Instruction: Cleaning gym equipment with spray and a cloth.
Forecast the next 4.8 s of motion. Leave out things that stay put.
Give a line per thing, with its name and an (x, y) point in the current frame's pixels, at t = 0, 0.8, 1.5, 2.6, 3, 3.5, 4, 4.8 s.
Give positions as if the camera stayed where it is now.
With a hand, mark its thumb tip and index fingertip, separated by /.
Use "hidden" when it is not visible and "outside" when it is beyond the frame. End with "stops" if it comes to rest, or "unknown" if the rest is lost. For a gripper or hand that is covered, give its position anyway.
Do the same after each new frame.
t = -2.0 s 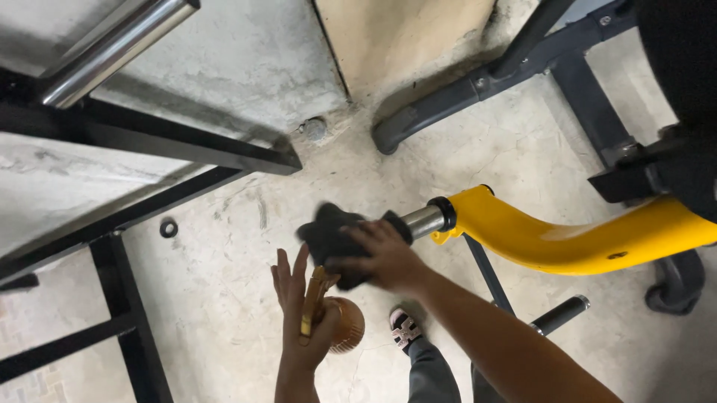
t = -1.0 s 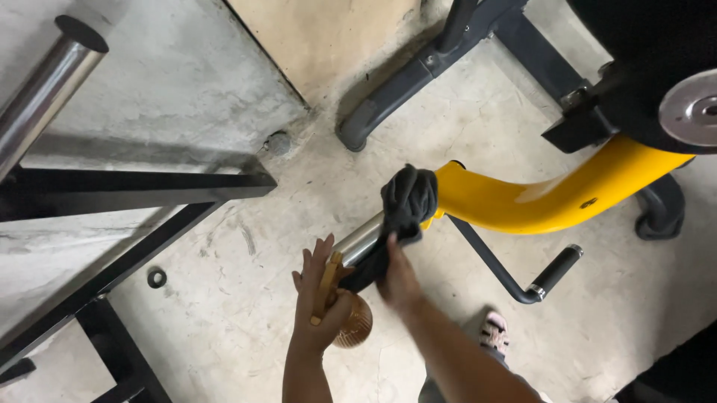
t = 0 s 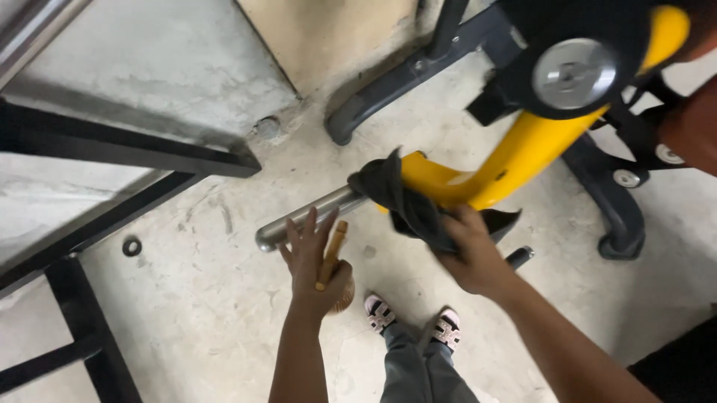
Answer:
gold spray bottle: (335, 280) (414, 273) (370, 241) (382, 239) (456, 275) (456, 281) stops
dark gray cloth: (412, 206) (498, 255) (472, 243) (517, 246) (506, 279) (505, 274) (494, 286) (498, 302)
left hand: (345, 268)/(338, 213) (421, 269)/(423, 214) (377, 241)/(370, 187) (387, 239)/(387, 194) (459, 273)/(469, 244) (461, 283)/(472, 253) (463, 283)/(470, 251) (468, 279)/(470, 248)
right hand: (434, 250)/(430, 223) (528, 250)/(502, 255) (415, 213)/(426, 191) (515, 265)/(522, 249) (480, 280)/(523, 284) (505, 242)/(507, 257) (517, 262)/(485, 258) (528, 261)/(520, 266)

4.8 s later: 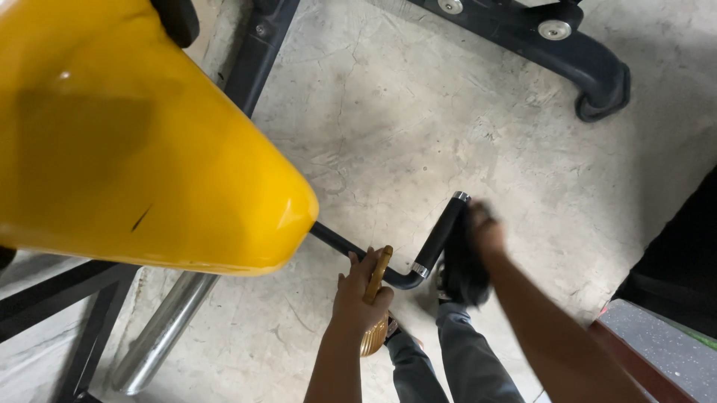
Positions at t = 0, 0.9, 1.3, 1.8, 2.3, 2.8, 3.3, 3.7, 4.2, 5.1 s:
gold spray bottle: (375, 302) (375, 298) (367, 302) (182, 365) outside outside outside outside outside outside
dark gray cloth: (464, 264) (451, 197) (427, 236) (218, 316) (176, 226) (204, 209) (209, 207) (232, 193) outside outside
left hand: (386, 291)/(379, 248) (390, 285)/(376, 247) (380, 291)/(365, 250) (185, 365)/(167, 309) outside outside outside outside outside outside
right hand: (475, 203)/(474, 209) (446, 227)/(447, 200) (431, 262)/(428, 243) (247, 334)/(216, 314) (166, 283)/(178, 245) (201, 212)/(211, 192) (210, 211)/(221, 189) (238, 188)/(249, 167) outside outside

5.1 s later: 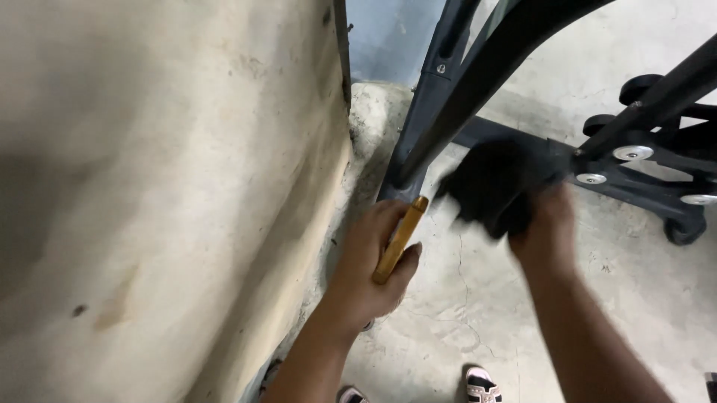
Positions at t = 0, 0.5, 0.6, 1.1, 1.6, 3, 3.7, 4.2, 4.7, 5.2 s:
gold spray bottle: (399, 242) (373, 224) (370, 226) (366, 240) (376, 234) (359, 279) (343, 289) (328, 318) (323, 321) (330, 329)
dark gray cloth: (495, 186) (478, 114) (467, 131) (404, 180) (483, 122) (358, 261) (369, 265) (375, 243) (364, 296) (382, 290)
left hand: (418, 250)/(410, 208) (393, 218)/(376, 193) (389, 221)/(371, 198) (379, 235)/(366, 216) (390, 229)/(378, 209) (366, 272)/(359, 258) (350, 282)/(340, 268) (335, 312)/(324, 296) (329, 311)/(320, 298) (338, 323)/(328, 306)
right hand: (538, 176)/(513, 165) (498, 110)/(508, 87) (483, 125)/(489, 105) (419, 177)/(415, 171) (509, 123)/(489, 97) (371, 302)/(363, 287) (382, 297)/(364, 287) (394, 250)/(384, 240) (356, 339)/(342, 323) (401, 303)/(393, 298)

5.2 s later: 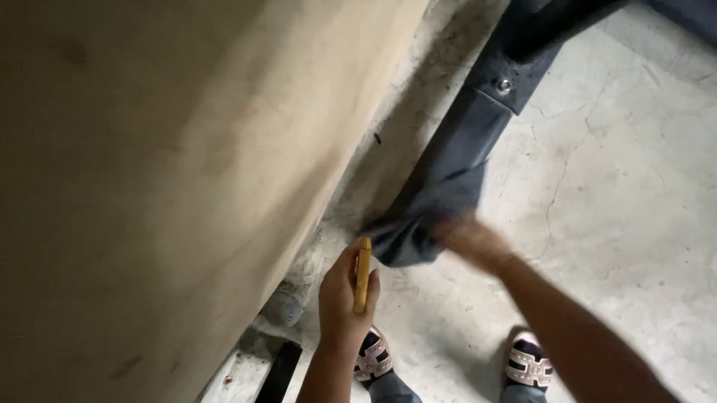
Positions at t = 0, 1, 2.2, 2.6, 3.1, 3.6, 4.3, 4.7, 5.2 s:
gold spray bottle: (362, 278) (401, 216) (423, 211) (409, 210) (399, 220) (397, 246) outside hidden hidden
dark gray cloth: (426, 222) (483, 77) (533, 103) (501, 119) (465, 97) (520, 200) (598, 211) hidden hidden
left hand: (376, 270)/(362, 241) (415, 206)/(404, 181) (436, 199)/(424, 173) (424, 199)/(413, 175) (414, 210)/(403, 181) (415, 229)/(400, 195) outside unknown
right hand: (450, 244)/(440, 234) (479, 109)/(468, 93) (534, 120)/(571, 76) (475, 159)/(485, 130) (470, 142)/(447, 111) (524, 186)/(545, 141) outside/(685, 172) unknown

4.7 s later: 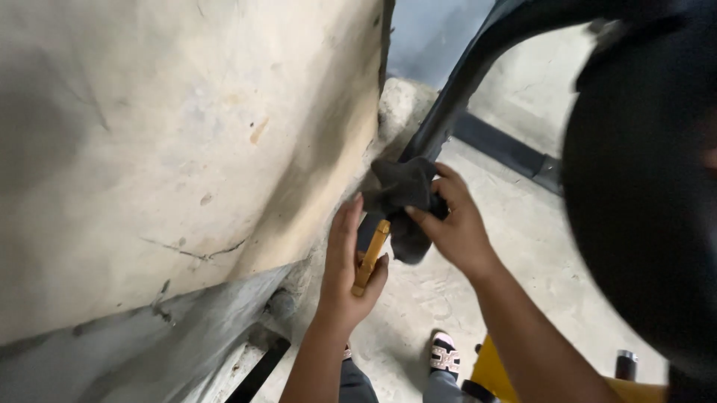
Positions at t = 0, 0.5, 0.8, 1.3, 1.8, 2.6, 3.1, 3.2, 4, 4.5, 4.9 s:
gold spray bottle: (370, 261) outside outside hidden hidden hidden hidden hidden hidden hidden outside
dark gray cloth: (403, 199) (611, 355) outside hidden outside outside outside outside outside outside outside
left hand: (381, 258)/(356, 199) outside/(492, 264) outside unknown
right hand: (413, 211)/(421, 193) outside/(644, 317) outside unknown

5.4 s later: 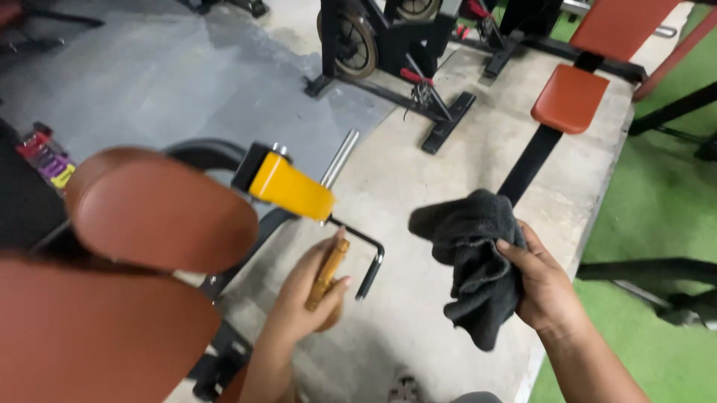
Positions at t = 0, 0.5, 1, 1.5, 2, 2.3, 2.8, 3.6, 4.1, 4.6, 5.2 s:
gold spray bottle: (328, 287) (442, 187) (490, 122) (407, 62) (350, 21) outside outside outside outside outside outside
dark gray cloth: (475, 260) (559, 174) (552, 129) (463, 37) outside outside outside outside outside outside outside
left hand: (347, 278)/(337, 236) (457, 183)/(441, 144) (496, 121)/(486, 80) (413, 65)/(405, 30) (359, 20)/outside outside outside outside outside outside outside
right hand: (502, 237)/(493, 216) (571, 141)/(560, 130) (571, 85)/(555, 93) (474, 20)/(464, 2) outside outside outside outside outside outside outside

